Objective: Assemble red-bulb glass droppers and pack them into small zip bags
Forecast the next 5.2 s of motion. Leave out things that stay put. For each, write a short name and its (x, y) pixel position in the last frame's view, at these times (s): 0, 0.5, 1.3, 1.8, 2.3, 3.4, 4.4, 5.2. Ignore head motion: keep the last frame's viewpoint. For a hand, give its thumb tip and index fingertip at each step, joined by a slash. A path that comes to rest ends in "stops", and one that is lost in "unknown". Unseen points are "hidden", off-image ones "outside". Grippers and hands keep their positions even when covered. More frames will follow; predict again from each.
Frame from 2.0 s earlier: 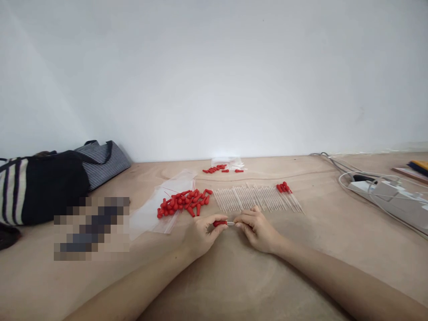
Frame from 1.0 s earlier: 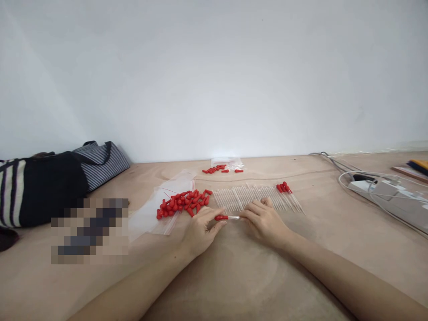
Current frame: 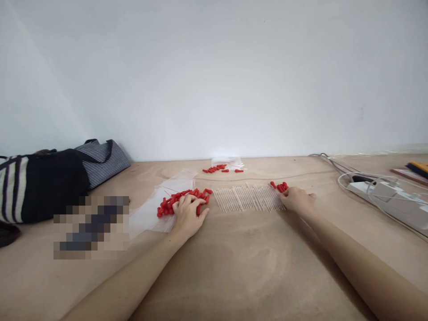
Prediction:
red rubber bulb: hidden hidden (209, 213) (210, 216) (217, 218) (217, 221) (217, 224) (221, 231)
glass dropper tube: hidden hidden hidden hidden (237, 205) (230, 220) (231, 223) (233, 229)
left hand: (206, 208)/(205, 204) (210, 201)/(206, 202) (204, 216)/(204, 217) (212, 219)/(210, 216) (215, 220)/(220, 217) (221, 221)/(223, 224) (224, 225)/(225, 228) (227, 231)/(228, 234)
right hand: (280, 194)/(283, 202) (275, 195)/(281, 200) (279, 194)/(281, 201) (276, 194)/(280, 204) (250, 212)/(240, 206) (240, 223)/(232, 225) (243, 224)/(234, 226) (238, 229)/(241, 239)

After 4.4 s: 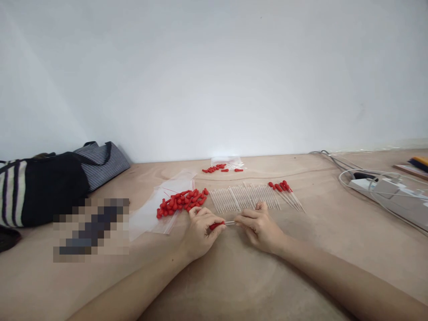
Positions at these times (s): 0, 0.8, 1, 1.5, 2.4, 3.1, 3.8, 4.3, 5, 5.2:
red rubber bulb: (217, 225) (222, 231) (222, 231) (220, 227) (219, 228) (272, 185) stops
glass dropper tube: (231, 223) (233, 230) (233, 229) (233, 227) (232, 227) (279, 193) hidden hidden hidden hidden
glass dropper tube: hidden hidden hidden hidden hidden hidden hidden hidden (244, 210) (239, 217)
left hand: (224, 225)/(225, 228) (227, 232)/(229, 234) (228, 231)/(230, 233) (228, 230)/(230, 228) (228, 228)/(228, 229) (202, 206)/(201, 201) (199, 208)/(195, 212) (220, 230)/(222, 228) (219, 229)/(222, 223) (221, 227)/(224, 228)
right hand: (243, 224)/(235, 226) (239, 230)/(242, 239) (237, 229)/(241, 239) (235, 228)/(240, 237) (234, 227)/(237, 237) (283, 190)/(282, 195) (272, 195)/(277, 202) (274, 191)/(276, 199) (252, 213)/(246, 214) (246, 221)/(242, 222)

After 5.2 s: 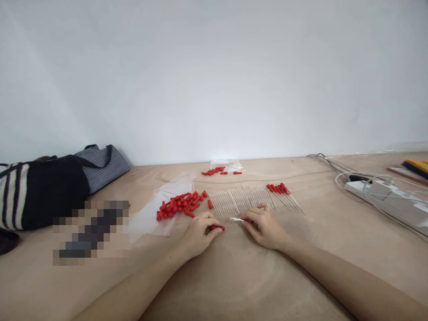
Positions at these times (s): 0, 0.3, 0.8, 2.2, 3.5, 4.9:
red rubber bulb: (218, 227) (218, 220) (217, 224) (219, 232) (270, 187) (270, 187)
glass dropper tube: (238, 219) (232, 221) (231, 224) (232, 230) hidden hidden
red rubber bulb: (211, 204) (211, 204) (211, 204) (211, 204) (211, 207) (217, 219)
left hand: (220, 229)/(224, 230) (222, 222)/(223, 223) (222, 224)/(223, 224) (227, 234)/(229, 233) (212, 209)/(212, 207) (220, 221)/(221, 221)
right hand: (245, 223)/(241, 224) (238, 225)/(237, 230) (237, 228)/(234, 232) (237, 229)/(235, 237) (274, 194)/(275, 199) (240, 227)/(227, 219)

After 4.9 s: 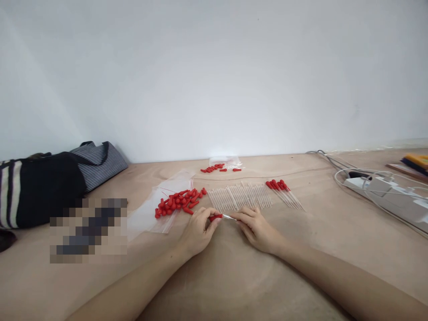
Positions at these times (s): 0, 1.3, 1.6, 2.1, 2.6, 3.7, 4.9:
red rubber bulb: (216, 216) (220, 228) (218, 225) (219, 223) (269, 185) stops
glass dropper tube: (231, 218) (229, 227) (229, 224) (230, 223) (275, 192) hidden hidden
red rubber bulb: hidden hidden hidden hidden hidden (198, 202) (216, 217)
left hand: (219, 218)/(220, 218) (225, 229)/(225, 231) (227, 225)/(225, 225) (227, 225)/(226, 227) (200, 205)/(199, 203) (200, 202)/(199, 204) (221, 218)/(222, 219)
right hand: (239, 224)/(226, 216) (237, 227)/(232, 232) (236, 223)/(229, 227) (235, 226)/(228, 230) (277, 191)/(275, 195) (270, 195)/(270, 201) (238, 221)/(231, 223)

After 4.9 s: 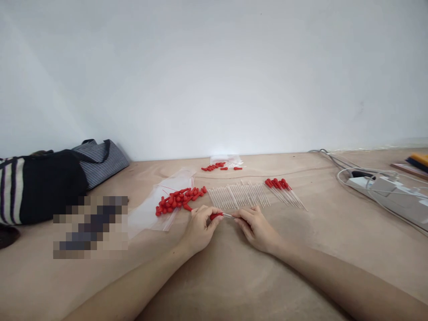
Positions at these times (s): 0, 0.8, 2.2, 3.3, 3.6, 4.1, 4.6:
red rubber bulb: (216, 216) (219, 225) (264, 186) stops
glass dropper tube: (229, 216) (231, 223) (270, 194) hidden hidden hidden hidden
glass dropper tube: hidden hidden hidden (241, 210) (237, 221) (235, 217) (230, 217)
left hand: (221, 217)/(222, 217) (225, 225)/(225, 229) (202, 209)/(202, 207) (212, 217)/(214, 218) (214, 222)/(216, 223) (216, 221)/(219, 221) (218, 220)/(220, 219)
right hand: (238, 220)/(231, 222) (239, 223)/(232, 227) (272, 188)/(273, 193) (251, 208)/(252, 211) (245, 220)/(249, 221) (239, 217)/(241, 219) (236, 219)/(236, 224)

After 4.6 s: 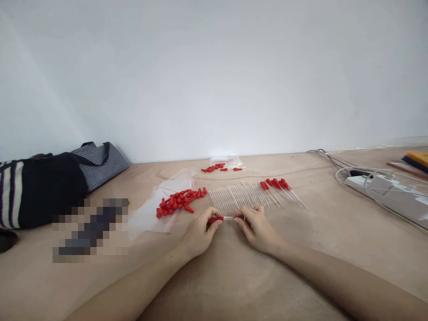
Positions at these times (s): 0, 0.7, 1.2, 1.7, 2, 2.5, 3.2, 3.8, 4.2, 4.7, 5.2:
red rubber bulb: (216, 219) (216, 224) (218, 227) (218, 227) (220, 221) (261, 181) (264, 186) stops
glass dropper tube: (231, 218) (230, 222) (231, 225) (230, 226) (233, 221) (270, 190) hidden hidden hidden hidden hidden
red rubber bulb: hidden hidden hidden hidden hidden hidden hidden (204, 193) (203, 180) (217, 225) (216, 223)
left hand: (219, 221)/(221, 220) (222, 224)/(225, 223) (226, 227)/(229, 226) (227, 232)/(228, 219) (221, 222)/(220, 225) (206, 211)/(206, 205) (193, 204)/(193, 204) (208, 185)/(200, 190) (206, 180)/(204, 183) (219, 228)/(220, 227) (218, 226)/(221, 227)
right hand: (237, 219)/(237, 224) (238, 222)/(236, 227) (235, 223)/(234, 230) (234, 223)/(236, 233) (237, 222)/(237, 226) (271, 190)/(269, 192) (270, 191)/(274, 194) (268, 192)/(271, 200) (271, 193)/(272, 199) (250, 221)/(251, 224) (240, 219)/(244, 221)

